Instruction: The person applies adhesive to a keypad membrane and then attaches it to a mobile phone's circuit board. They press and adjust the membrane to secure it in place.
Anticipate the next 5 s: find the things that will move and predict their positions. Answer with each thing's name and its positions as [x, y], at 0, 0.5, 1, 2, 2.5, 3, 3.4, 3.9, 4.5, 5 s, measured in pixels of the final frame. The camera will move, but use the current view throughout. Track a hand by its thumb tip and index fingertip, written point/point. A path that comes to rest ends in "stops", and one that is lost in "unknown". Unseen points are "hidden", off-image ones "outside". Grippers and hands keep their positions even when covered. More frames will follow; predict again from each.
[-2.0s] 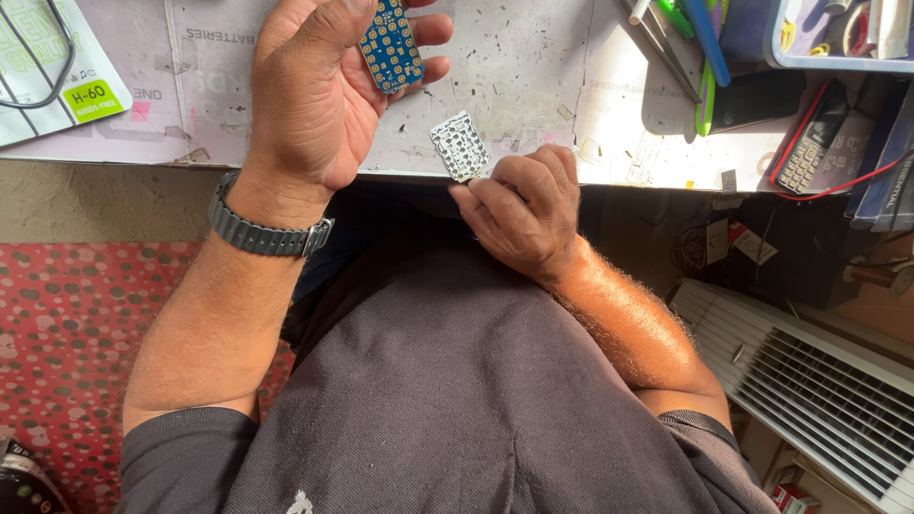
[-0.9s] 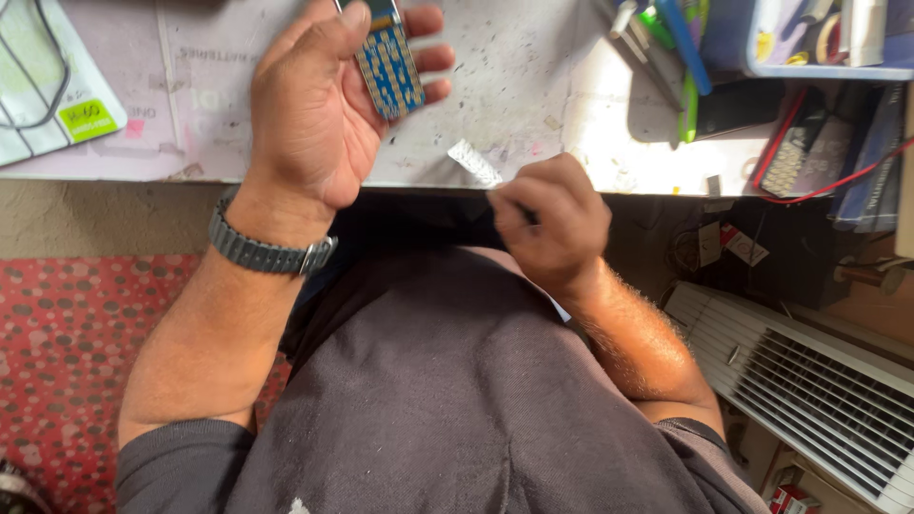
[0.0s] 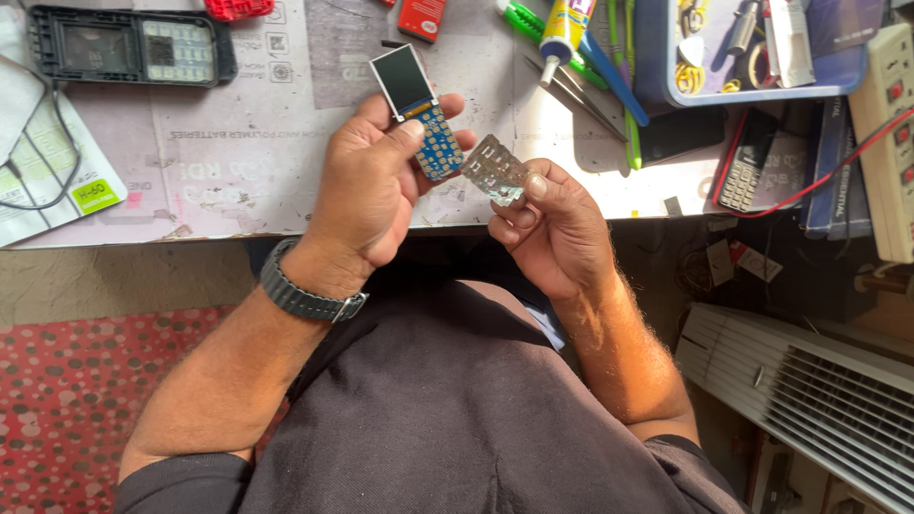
blue phone circuit board with screen: [418, 113] [429, 116] [444, 127] [449, 141] [454, 148] [458, 149] [460, 152] [463, 151] [464, 154] [467, 159]
white and silver keypad membrane: [496, 170] [477, 169] [476, 170] [492, 189] [496, 195] [495, 199] [493, 197] stops
left hand: [416, 120]/[435, 91] [421, 182]/[449, 101] [433, 186]/[462, 107] [440, 189]/[466, 119] [443, 196]/[474, 133] [448, 195]/[475, 139] [450, 197]/[477, 138] [450, 198]/[480, 139] [449, 200]/[482, 147] [452, 202]/[485, 146]
right hand: [539, 177]/[533, 187] [519, 181]/[513, 188] [518, 185]/[513, 190] [527, 209]/[523, 208] [532, 218]/[530, 220] [531, 217]/[528, 221] [528, 216]/[528, 218] stops

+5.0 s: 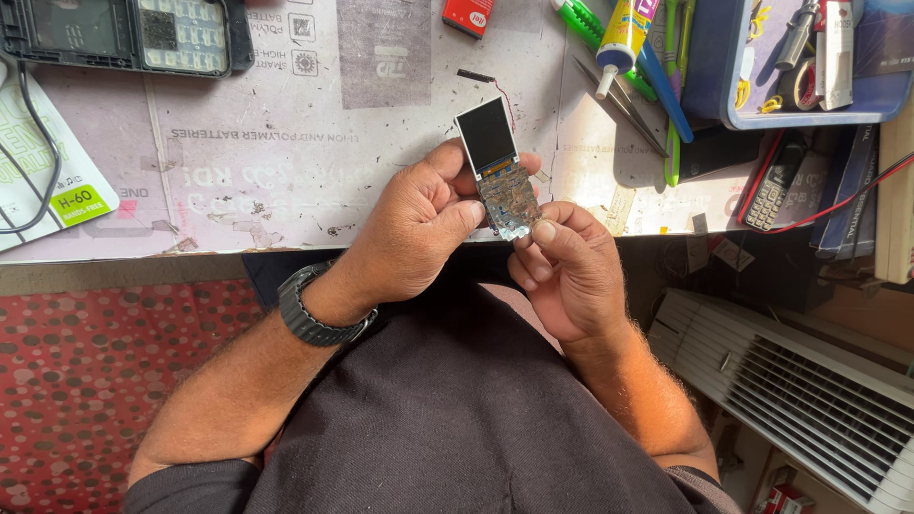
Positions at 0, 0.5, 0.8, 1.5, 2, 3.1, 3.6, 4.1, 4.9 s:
blue phone circuit board with screen: [496, 164] [499, 166] [497, 165] [495, 165] [493, 165] [464, 153] [344, 207] [265, 150] [254, 141]
white and silver keypad membrane: [508, 203] [510, 203] [509, 203] [507, 201] [505, 201] [567, 193] [511, 175] [509, 154] [480, 166]
left hand: [476, 209]/[515, 152] [474, 209]/[515, 152] [471, 215]/[515, 152] [479, 207]/[514, 153] [477, 204]/[508, 159] [444, 161]/[469, 135] [336, 230]/[364, 176] [250, 179]/[277, 123] [244, 170]/[264, 113]
right hand: [547, 225]/[543, 226] [546, 224]/[542, 227] [544, 224]/[540, 225] [540, 224]/[537, 224] [537, 224]/[534, 225] [577, 190]/[577, 188] [539, 179]/[548, 181] [517, 177]/[531, 165] [509, 163]/[521, 145]

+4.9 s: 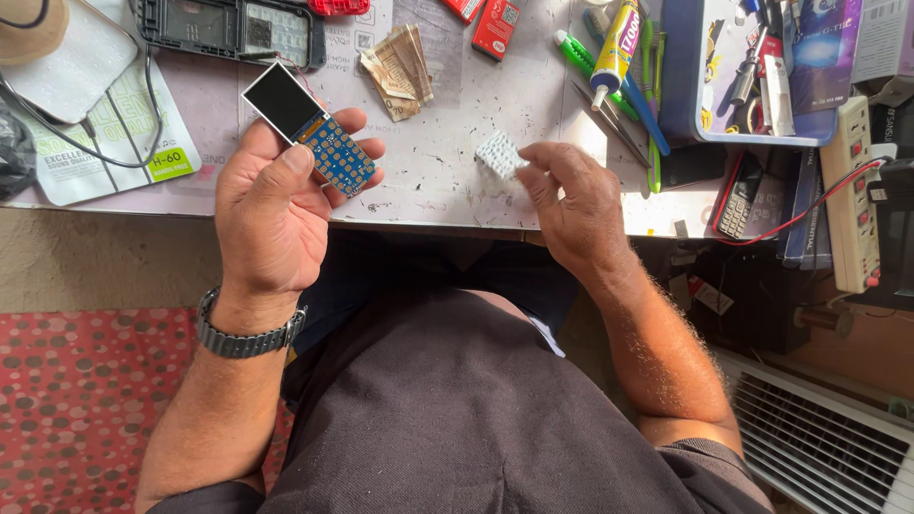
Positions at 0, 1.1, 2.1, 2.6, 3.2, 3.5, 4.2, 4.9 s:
blue phone circuit board with screen: [310, 128] [296, 123] [233, 186] [177, 201] [266, 178] [286, 172] [306, 139] [417, 97]
white and silver keypad membrane: [500, 156] [502, 191] [502, 191] [502, 191] [502, 191] [502, 191] [502, 191] [494, 187]
folded brown banknote: [398, 71] [393, 59] [307, 227] [276, 290] [388, 235] [389, 236] hidden hidden
left hand: [300, 150]/[320, 108] [287, 136]/[307, 96] [176, 189]/[217, 148] [157, 231]/[188, 165] [221, 192]/[252, 132] [249, 184]/[276, 127] [289, 164]/[317, 120] [404, 112]/[428, 84]
right hand: [517, 172]/[527, 157] [392, 57]/[431, 40] [296, 267]/[313, 248] [279, 282]/[285, 270] [414, 237]/[396, 229] [392, 250]/[402, 221] [332, 216]/[340, 197] [480, 238]/[505, 171]

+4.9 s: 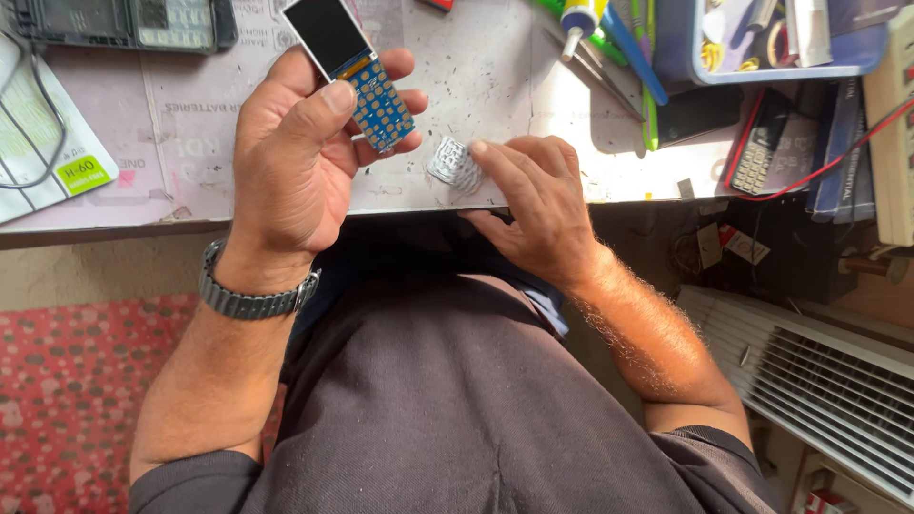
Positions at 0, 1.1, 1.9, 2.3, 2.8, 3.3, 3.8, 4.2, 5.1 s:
blue phone circuit board with screen: [356, 69] [363, 81] [375, 86] [409, 96] [443, 105] [443, 100] [441, 101] [453, 119] [483, 127]
white and silver keypad membrane: [456, 164] [448, 184] [451, 186] [491, 205] [523, 141] [533, 138] [511, 145] [490, 145] [500, 159]
left hand: [340, 90]/[369, 51] [346, 96]/[364, 55] [370, 108]/[392, 65] [394, 111]/[430, 84] [445, 137]/[466, 104] [455, 174]/[467, 89] [431, 132]/[459, 91] [452, 141]/[471, 114] [470, 169]/[491, 139]
right hand: [463, 213]/[476, 141] [468, 223]/[478, 207] [472, 218]/[473, 211] [526, 216]/[532, 213] [557, 162]/[552, 170] [564, 161]/[556, 171] [538, 174]/[536, 176] [525, 176]/[523, 179] [538, 191]/[538, 195]

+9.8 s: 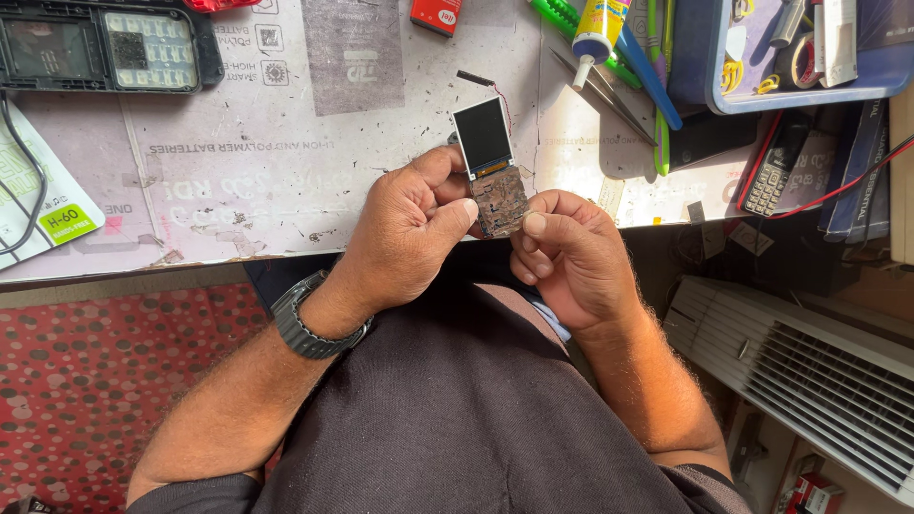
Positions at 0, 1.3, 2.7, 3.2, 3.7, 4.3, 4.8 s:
blue phone circuit board with screen: [491, 166] [492, 165] [482, 155] [479, 156] stops
white and silver keypad membrane: [501, 201] [503, 201] [498, 231] stops
left hand: [471, 205]/[497, 166] [471, 203]/[496, 164] [461, 199]/[494, 154] [455, 180]/[490, 151] stops
right hand: [538, 218]/[534, 226] [539, 216]/[536, 225] [509, 256]/[525, 249] [507, 256]/[523, 250] [504, 259]/[517, 251] stops

